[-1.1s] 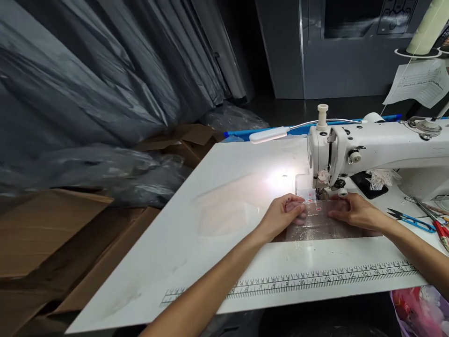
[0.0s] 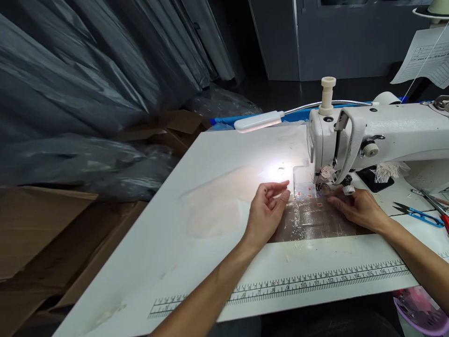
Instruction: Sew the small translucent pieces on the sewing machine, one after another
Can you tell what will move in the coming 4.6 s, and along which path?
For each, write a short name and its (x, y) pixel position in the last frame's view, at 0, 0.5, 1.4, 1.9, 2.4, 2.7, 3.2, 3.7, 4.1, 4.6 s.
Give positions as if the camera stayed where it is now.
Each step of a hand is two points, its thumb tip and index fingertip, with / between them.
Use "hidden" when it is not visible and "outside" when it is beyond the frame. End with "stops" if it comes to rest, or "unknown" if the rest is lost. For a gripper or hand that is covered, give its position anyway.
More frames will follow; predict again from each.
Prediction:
left hand: (292, 190)/(285, 189) (306, 217)/(308, 209) (307, 212)/(298, 199) (313, 213)/(294, 198) (308, 212)/(295, 198) (307, 212)/(295, 198) (304, 204)/(299, 199) (317, 211)/(318, 200) (315, 205)/(319, 191) (314, 207)/(318, 193)
right hand: (328, 200)/(339, 204) (330, 206)/(332, 203) (326, 210)/(313, 201) (330, 216)/(316, 212) (338, 207)/(321, 202) (336, 217)/(320, 216) (335, 221)/(320, 221) (334, 219)/(318, 218) (330, 214)/(317, 207) (331, 214)/(316, 207)

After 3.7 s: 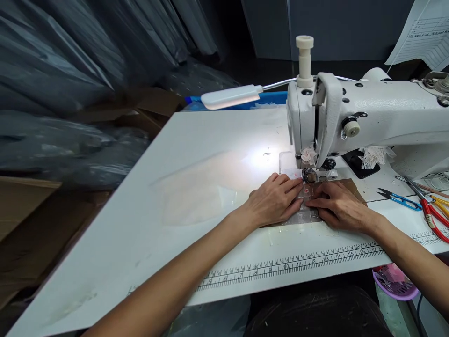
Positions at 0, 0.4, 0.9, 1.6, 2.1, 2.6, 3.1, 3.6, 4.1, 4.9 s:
small translucent pale pink fabric piece: (300, 198) (299, 196) (298, 195) (298, 195) (299, 193) (296, 186) (295, 179) (294, 174) stops
left hand: (302, 198)/(304, 187) (300, 193)/(305, 178) (299, 194)/(304, 180) (299, 195)/(306, 182) (301, 195)/(304, 181) (299, 209)/(302, 202) (299, 203)/(304, 190) (301, 195)/(302, 184) (298, 199)/(302, 196) (301, 196)/(302, 200)
right hand: (318, 206)/(303, 205) (315, 201)/(302, 194) (315, 201)/(302, 194) (315, 201)/(301, 195) (315, 200)/(302, 196) (315, 200)/(302, 193) (315, 200)/(301, 194) (314, 197)/(302, 189) (322, 181)/(314, 187) (322, 187)/(311, 185)

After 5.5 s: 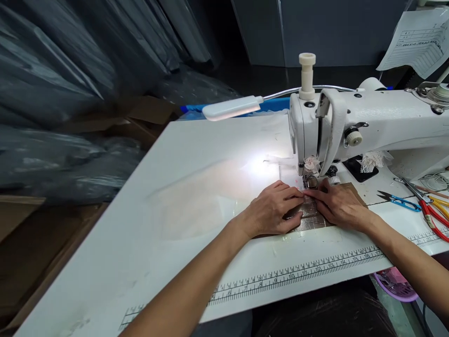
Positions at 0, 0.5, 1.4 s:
left hand: (301, 210)/(306, 205) (300, 207)/(307, 196) (301, 203)/(303, 188)
right hand: (316, 200)/(303, 191) (316, 202)/(303, 195) (324, 181)/(329, 192)

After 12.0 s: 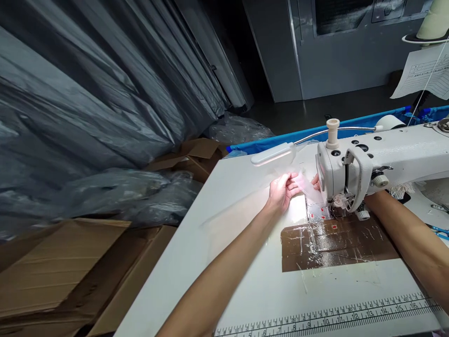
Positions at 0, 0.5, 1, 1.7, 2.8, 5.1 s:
small translucent pale pink fabric piece: (307, 187) (304, 179) (301, 166) hidden hidden hidden
left hand: (294, 172)/(297, 176) (304, 189)/(288, 190) (301, 166)/(302, 164) (349, 289)/(352, 291) (331, 269)/(342, 269) (215, 218)/(219, 216)

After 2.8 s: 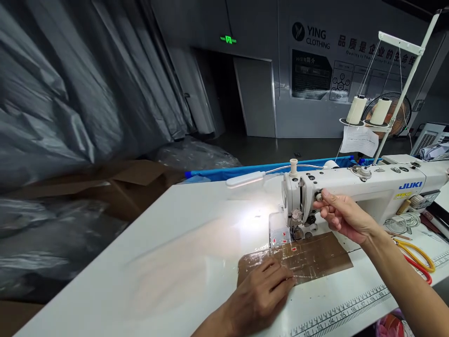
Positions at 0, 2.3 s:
left hand: (286, 284)/(297, 284) (153, 257)/(157, 256)
right hand: (322, 191)/(311, 207) (322, 244)/(317, 244)

